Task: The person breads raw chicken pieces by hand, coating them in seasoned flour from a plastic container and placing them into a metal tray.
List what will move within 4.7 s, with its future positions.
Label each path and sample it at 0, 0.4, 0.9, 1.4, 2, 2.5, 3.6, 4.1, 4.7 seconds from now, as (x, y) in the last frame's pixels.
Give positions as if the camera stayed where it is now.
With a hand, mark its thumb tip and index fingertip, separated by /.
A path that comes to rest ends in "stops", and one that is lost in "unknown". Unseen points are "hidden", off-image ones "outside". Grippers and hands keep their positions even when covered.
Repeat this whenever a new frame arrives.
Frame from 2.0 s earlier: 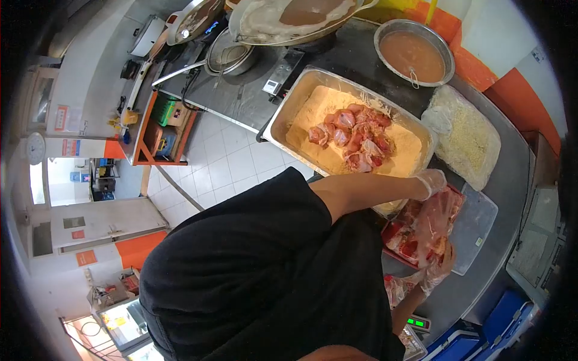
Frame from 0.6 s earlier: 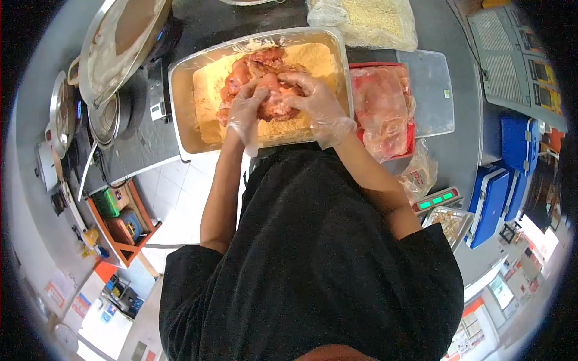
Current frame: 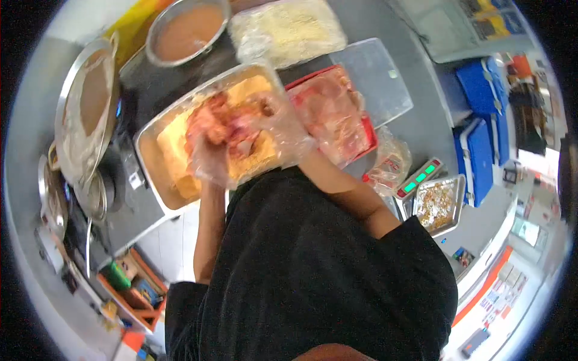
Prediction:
clear plastic chicken bag: (331, 113) (331, 113) (331, 113) (331, 113) (312, 104) (332, 99) (323, 112) (318, 118) (322, 109)
raw chicken thigh with skin: hidden (237, 109) (250, 255) (194, 141) (194, 141) hidden hidden hidden hidden
left hand: (208, 134)/(205, 125) (166, 153)/(163, 155) (157, 165)/(153, 161) (162, 168)/(155, 157) (186, 137)/(177, 126) (296, 78)/(283, 70) (300, 95)/(293, 94) (296, 99)/(293, 98) (297, 84)/(293, 70)
right hand: (248, 120)/(249, 105) (239, 116)/(246, 93) unknown

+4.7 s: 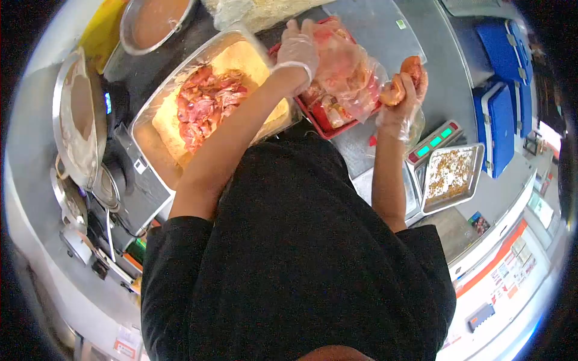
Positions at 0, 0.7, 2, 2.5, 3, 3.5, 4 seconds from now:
raw chicken piece: (404, 79) (243, 102) (217, 106) hidden hidden hidden hidden
heap of chicken pieces: (208, 102) (208, 102) (208, 102) (217, 116) (225, 103) (223, 104) (231, 101)
left hand: (311, 40)/(307, 23) (163, 159)/(156, 152) (230, 141)/(230, 138) (180, 122)/(183, 122) (234, 154)/(231, 154) (210, 129)/(207, 125) (228, 165)/(226, 159)
right hand: (405, 79)/(417, 69) (220, 100)/(231, 81) (238, 143)/(239, 128) (201, 97)/(223, 84) (228, 148)/(241, 143) (220, 123)/(229, 111) (233, 125)/(240, 106)

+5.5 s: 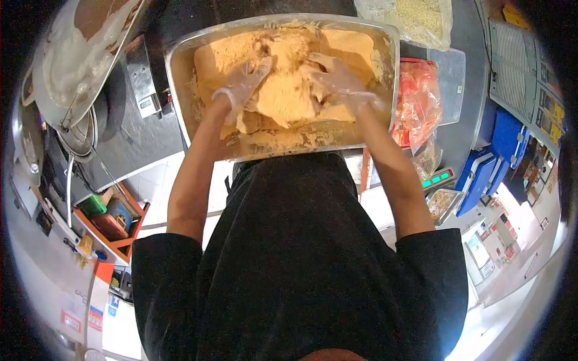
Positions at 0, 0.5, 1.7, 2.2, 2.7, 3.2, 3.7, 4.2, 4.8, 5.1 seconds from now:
heap of chicken pieces: (287, 79) (283, 72) (289, 64) (291, 71) (283, 68) (284, 70) (283, 57) (279, 41) (276, 45) (275, 50)
left hand: (268, 71)/(256, 59) (253, 42)/(247, 30) (272, 63)/(275, 48) (242, 84)/(252, 63) (286, 65)/(268, 54) (241, 78)/(229, 67) (250, 68)/(261, 58) (231, 60)/(234, 50) (209, 60)/(207, 63) (218, 56)/(216, 69)
right hand: (311, 70)/(317, 57) (303, 39)/(319, 29) (312, 72)/(307, 59) (334, 66)/(342, 57) (299, 86)/(297, 73) (336, 71)/(330, 68) (308, 63)/(311, 48) (324, 60)/(330, 47) (335, 54)/(323, 29) (345, 53)/(338, 39)

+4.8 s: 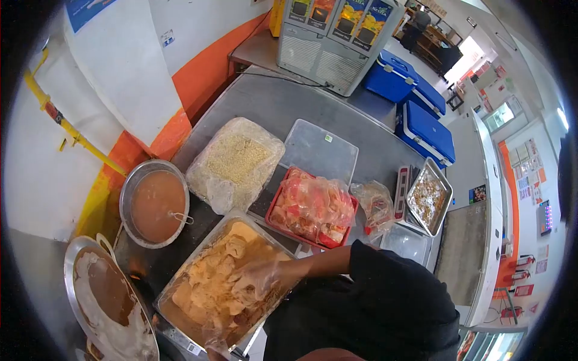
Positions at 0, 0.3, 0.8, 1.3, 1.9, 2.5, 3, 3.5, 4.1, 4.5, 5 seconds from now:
heap of chicken pieces: (224, 284) (229, 283) (221, 291) (228, 291) (224, 295) (226, 289) (236, 295) (223, 301) (230, 295) (234, 289) (255, 287)
left hand: (205, 316)/(208, 315) (209, 309)/(217, 312) (211, 313)/(209, 307) (228, 313)/(220, 307) (197, 313)/(203, 314) (213, 287)/(207, 280) (225, 316)/(211, 298) (198, 309)/(202, 305) (213, 300)/(214, 299) (228, 338)/(215, 316) (245, 305)/(234, 302)
right hand: (235, 280)/(224, 267) (245, 265)/(240, 254) (233, 284)/(229, 267) (261, 283)/(247, 280) (244, 295)/(234, 278) (213, 275)/(215, 263) (253, 282)/(246, 266) (216, 288)/(209, 280) (224, 288)/(221, 280) (259, 271)/(255, 261) (257, 260)/(255, 254)

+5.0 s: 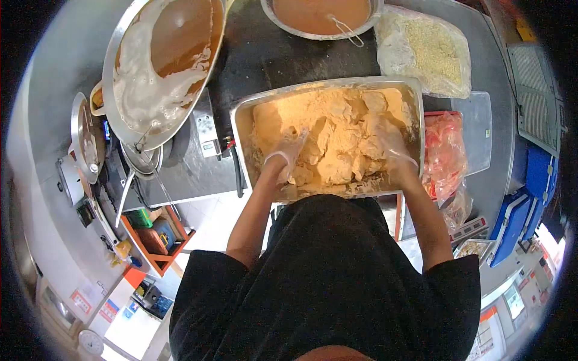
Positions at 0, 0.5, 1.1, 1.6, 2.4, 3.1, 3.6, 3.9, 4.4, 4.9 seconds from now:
heap of chicken pieces: (338, 140) (345, 134) (330, 132) (326, 130) (328, 122) (329, 123) (318, 139) (324, 143) (321, 163) (325, 145)
left hand: (308, 144)/(298, 131) (329, 126)/(323, 119) (309, 151)/(314, 130) (278, 154)/(274, 135) (267, 117)/(264, 116) (273, 101)/(267, 98) (305, 98)/(302, 102) (284, 129)/(275, 125) (295, 146)/(305, 136) (304, 141)/(304, 140)
right hand: (375, 124)/(374, 117) (350, 139)/(349, 118) (343, 143)/(348, 135) (363, 149)/(366, 123) (362, 133)/(359, 119) (374, 108)/(373, 98) (331, 110)/(339, 98) (367, 137)/(375, 124) (366, 148)/(372, 134) (347, 148)/(355, 140)

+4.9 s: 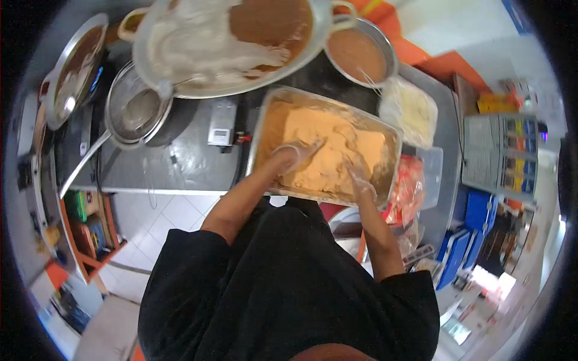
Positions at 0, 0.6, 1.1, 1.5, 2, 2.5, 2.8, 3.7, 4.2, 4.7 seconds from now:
heap of chicken pieces: (330, 158) (333, 144) (326, 142) stops
breaded chicken piece: hidden hidden (371, 143) (381, 158) (340, 155) (377, 144) (388, 108) hidden hidden hidden
breaded chicken piece: hidden hidden (275, 165) (280, 146) (312, 137) (276, 150) (286, 177) (282, 169) stops
left hand: (325, 146)/(311, 151) (319, 146)/(306, 135) (287, 164)/(278, 162) (288, 151)/(283, 144) (315, 148)/(318, 139) (286, 157)/(283, 149) (299, 180)/(288, 172) (296, 164)/(283, 166) stops
right hand: (345, 165)/(347, 161) (366, 159)/(365, 145) (364, 149)/(365, 138) (377, 160)/(379, 155) (338, 162)/(337, 144) (368, 150)/(379, 137) (396, 114)/(398, 106) (359, 152)/(359, 146) (367, 163)/(364, 159) (354, 156)/(354, 147)

